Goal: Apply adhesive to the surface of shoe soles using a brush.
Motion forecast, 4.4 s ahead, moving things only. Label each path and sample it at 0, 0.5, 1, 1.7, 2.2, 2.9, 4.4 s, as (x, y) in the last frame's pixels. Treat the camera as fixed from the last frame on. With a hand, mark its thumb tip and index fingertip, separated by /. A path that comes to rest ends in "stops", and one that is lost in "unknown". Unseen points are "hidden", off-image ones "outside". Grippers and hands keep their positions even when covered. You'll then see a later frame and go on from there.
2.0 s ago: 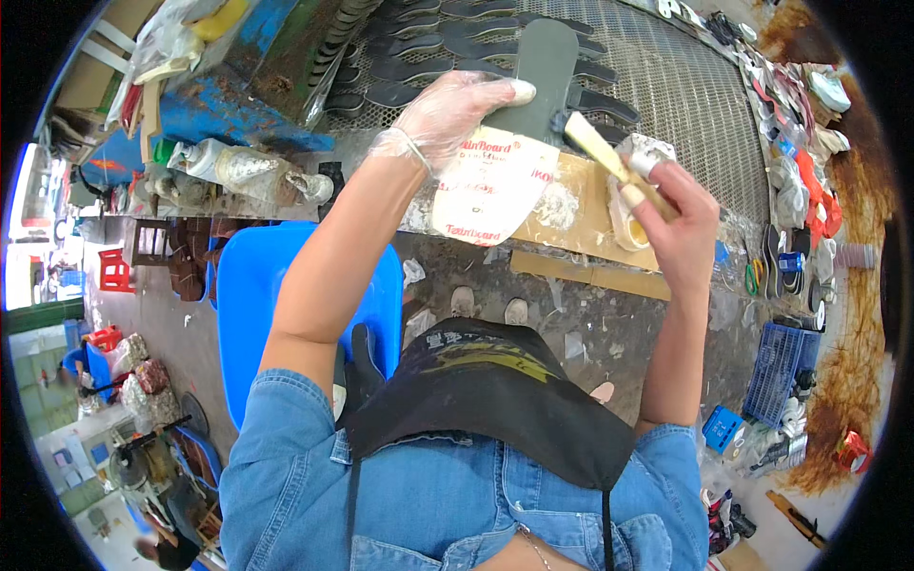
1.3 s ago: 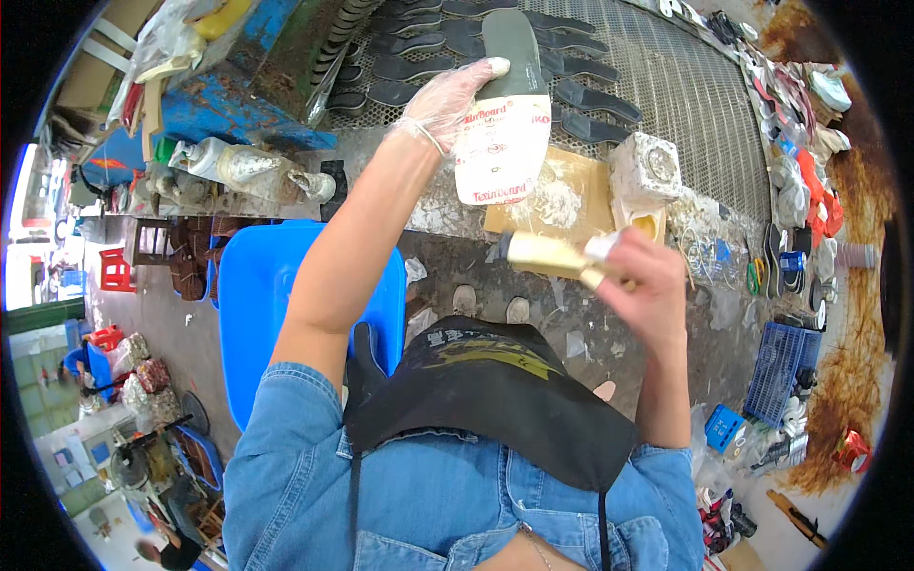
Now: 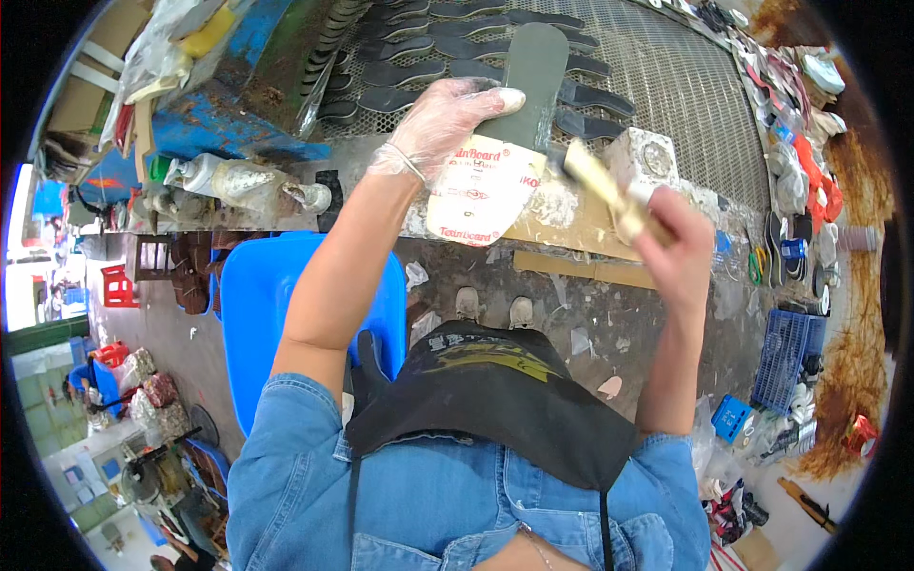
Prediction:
wooden-handled glue brush: (607, 190) (548, 238) (648, 170) (576, 136) (551, 171) (582, 179) (646, 200)
shoe sole, grey-green and white with a black face: (508, 138) (491, 104) (482, 135) (528, 210) (517, 212) (516, 215) (579, 181)
left hand: (512, 100)/(517, 105) (481, 68)/(491, 77) (488, 125)/(483, 103) (488, 187)/(498, 174) (522, 184)/(523, 184) (522, 191)/(522, 190) (580, 156)/(579, 154)
right hand: (620, 224)/(624, 191) (577, 256)/(582, 234) (638, 201)/(636, 186) (557, 171)/(557, 158) (571, 198)/(574, 170) (600, 204)/(603, 178) (654, 234)/(659, 206)

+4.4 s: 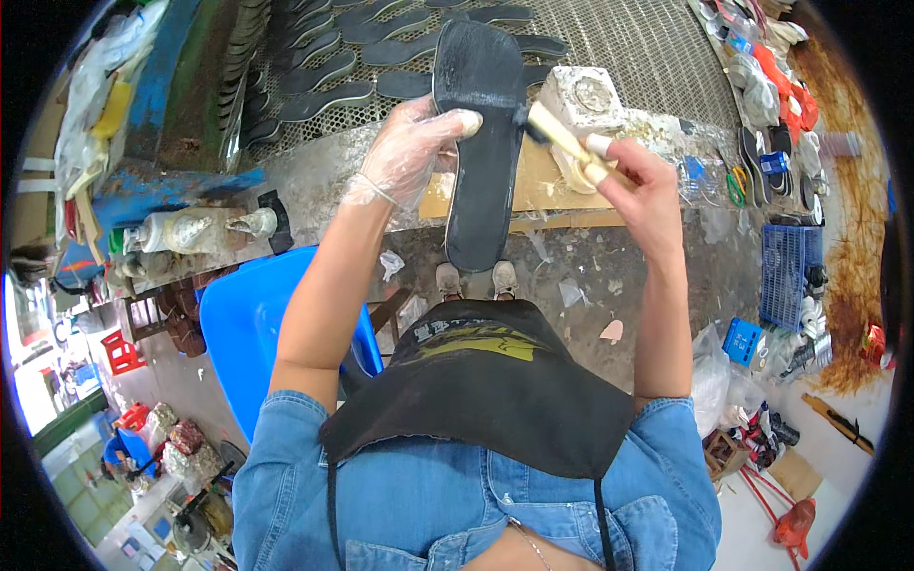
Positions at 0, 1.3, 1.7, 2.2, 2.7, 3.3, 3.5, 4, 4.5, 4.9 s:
wooden-handled glue brush: (574, 146) (493, 124) (473, 94) (409, 117) (461, 157) (533, 178) (527, 75) (545, 96) (508, 46) outside
shoe sole, grey-green and white with a black face: (483, 146) (389, 123) (435, 173) (408, 179) (406, 178) (424, 150) (439, 138) (444, 117) (412, 56) (397, 12)
left hand: (474, 118)/(478, 115) (361, 126)/(345, 111) (355, 195)/(302, 145) (397, 163)/(375, 130) (353, 136)/(353, 115) (375, 74)/(377, 87) (397, 58)/(395, 75) (413, 30)/(405, 50) outside outside
right hand: (592, 183)/(592, 149) (492, 150)/(506, 129) (477, 142)/(478, 90) (455, 146)/(447, 110) (497, 174)/(490, 146) (557, 182)/(548, 147) (565, 112)/(561, 76) (592, 119)/(575, 87) (535, 44)/(521, 25) outside

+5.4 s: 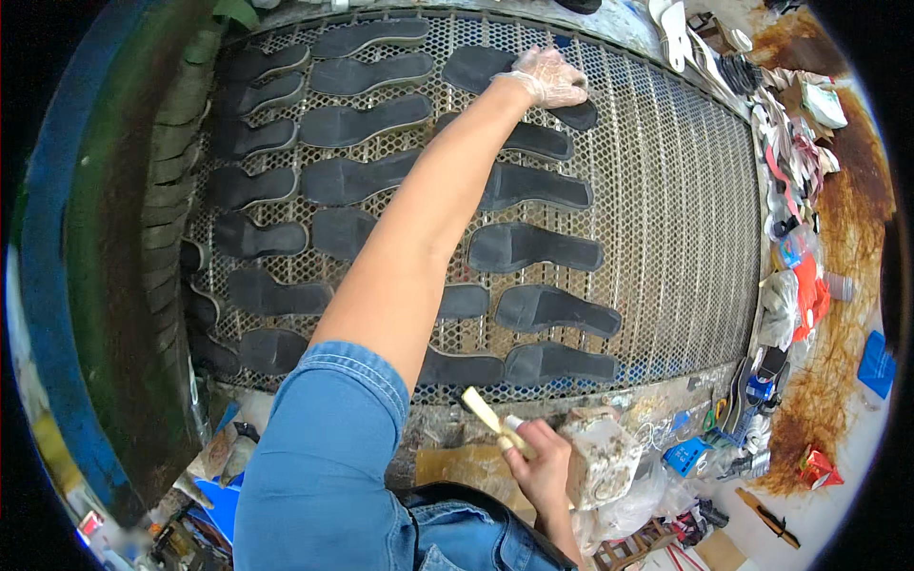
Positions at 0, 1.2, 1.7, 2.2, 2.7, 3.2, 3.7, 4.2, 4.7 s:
wooden-handled glue brush: (494, 424) (467, 496) (440, 537) (444, 567) outside (587, 533) (595, 505) outside outside
shoe sole, grey-green and white with a black face: (511, 81) hidden hidden hidden (519, 401) stops
left hand: (575, 94)/(575, 85) (363, 517)/(361, 503) (340, 536)/(332, 535) outside/(270, 559) outside outside/(436, 563) (410, 566)/(409, 546) outside outside
right hand: (506, 447)/(512, 429) (485, 508)/(479, 495) (454, 545)/(448, 535) outside/(439, 561) outside (583, 544)/(582, 530) (584, 520)/(589, 510) outside outside

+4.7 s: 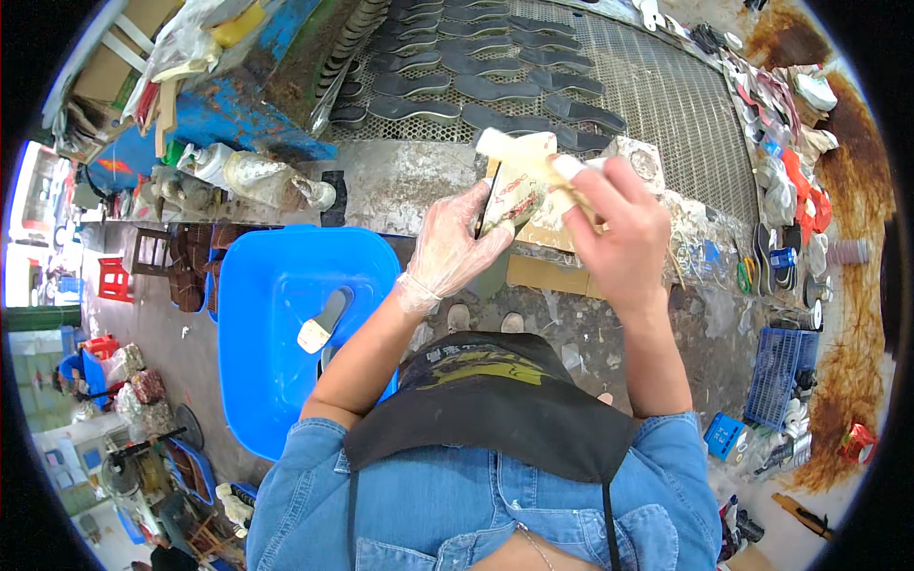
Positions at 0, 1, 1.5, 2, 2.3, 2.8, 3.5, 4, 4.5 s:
wooden-handled glue brush: (536, 166) (648, 223) (642, 250) (646, 162) (635, 124) (596, 193) (594, 188) (571, 174) (574, 172)
shoe sole, grey-green and white with a black face: (511, 200) (520, 174) (503, 167) (565, 139) (561, 144) (533, 137) (506, 136) (515, 153) (507, 147)
left hand: (507, 229)/(500, 198) (478, 157)/(496, 150) (462, 153)/(482, 151) (523, 136)/(536, 110) (517, 136)/(538, 106) (503, 107)/(525, 91) (475, 96)/(506, 100) (494, 114)/(526, 116) (495, 110)/(526, 113)
right hand: (581, 195)/(580, 170) (647, 255)/(649, 239) (645, 275)/(653, 266) (654, 190)/(655, 166) (648, 159)/(649, 130) (614, 210)/(612, 178) (608, 215)/(606, 181) (595, 206)/(598, 173) (585, 203)/(582, 174)

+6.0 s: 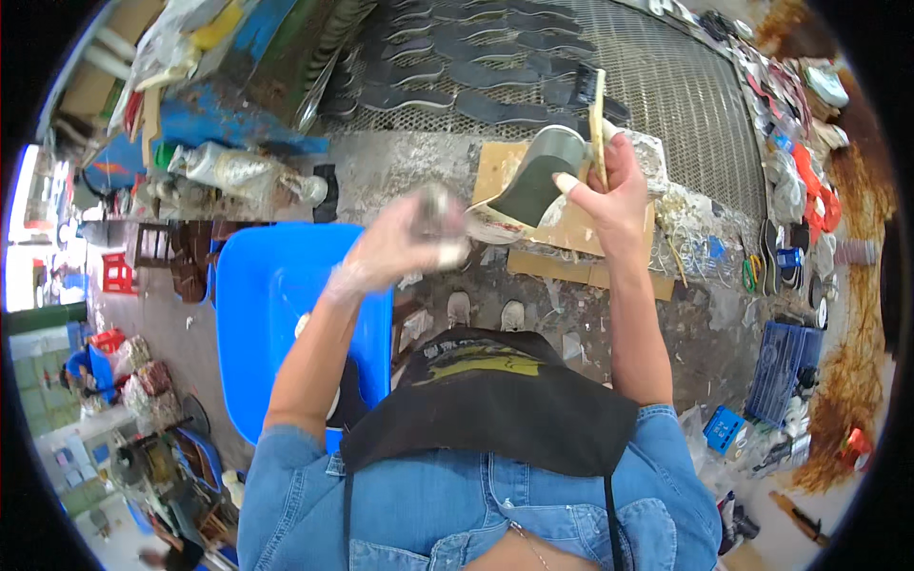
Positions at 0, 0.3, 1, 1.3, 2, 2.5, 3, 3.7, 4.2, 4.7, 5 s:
wooden-handled glue brush: (597, 126) (596, 147) (576, 128) (569, 149) (635, 243) (601, 155) (579, 157) (594, 150) (552, 238) (576, 133) (577, 142)
shoe sole, grey-green and white with a black face: (526, 188) (454, 176) (481, 170) (493, 177) (465, 176) (504, 190) (497, 163) (486, 144) (475, 114) (490, 139) (491, 148)
left hand: (461, 261)/(464, 212) (464, 201)/(455, 167) (457, 202)/(462, 173) (485, 190)/(504, 158) (449, 156)/(465, 152) (487, 162)/(515, 163) (477, 128)/(510, 136) (490, 114)/(491, 121) (463, 78)/(482, 86) (473, 110)/(499, 107) (474, 122)/(499, 114)
right hand: (558, 176)/(589, 125) (595, 175)/(601, 157) (593, 161)/(590, 126) (573, 191)/(583, 157) (643, 263)/(651, 251) (611, 185)/(617, 156) (600, 193)/(602, 161) (611, 194)/(613, 166) (581, 251)/(580, 220) (596, 180)/(601, 145) (598, 183)/(606, 159)

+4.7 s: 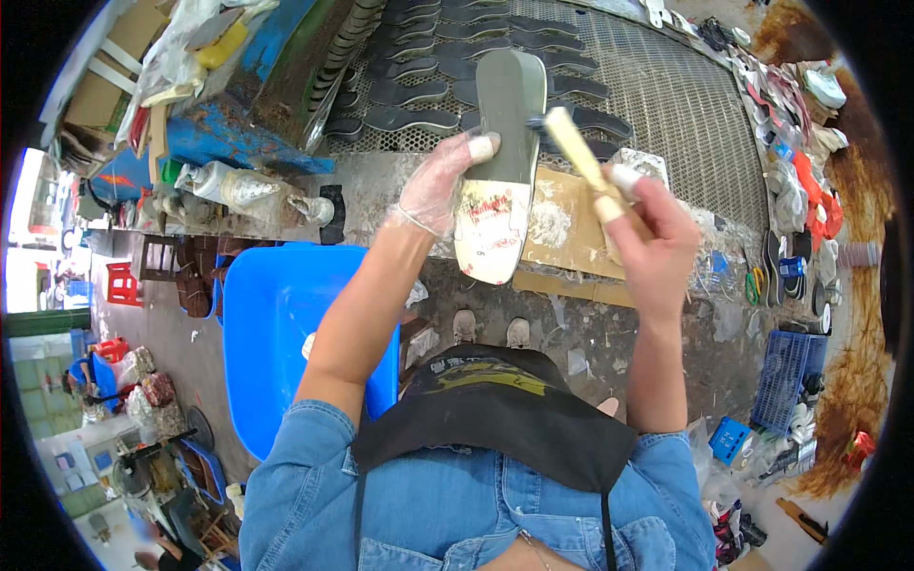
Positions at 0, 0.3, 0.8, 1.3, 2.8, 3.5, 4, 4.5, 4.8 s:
wooden-handled glue brush: (586, 164) (586, 173) (560, 270) (655, 191) (604, 219) (572, 212) (580, 184) (675, 252) (642, 263)
shoe sole, grey-green and white with a black face: (501, 168) (502, 178) (492, 152) (478, 180) (512, 212) (504, 230) (520, 238) (491, 212) (504, 205)
left hand: (485, 140)/(510, 136) (486, 152)/(510, 143) (478, 118)/(499, 122) (478, 176)/(470, 154) (518, 192)/(528, 188) (513, 213)/(523, 208) (526, 222)/(535, 216) (497, 200)/(499, 191) (502, 184)/(511, 176)
right hand: (605, 212)/(610, 177) (606, 213)/(614, 189) (581, 285)/(581, 255) (639, 224)/(637, 201) (613, 237)/(615, 215) (611, 219)/(619, 197) (602, 206)/(606, 181) (667, 267)/(676, 254) (647, 283)/(653, 269)

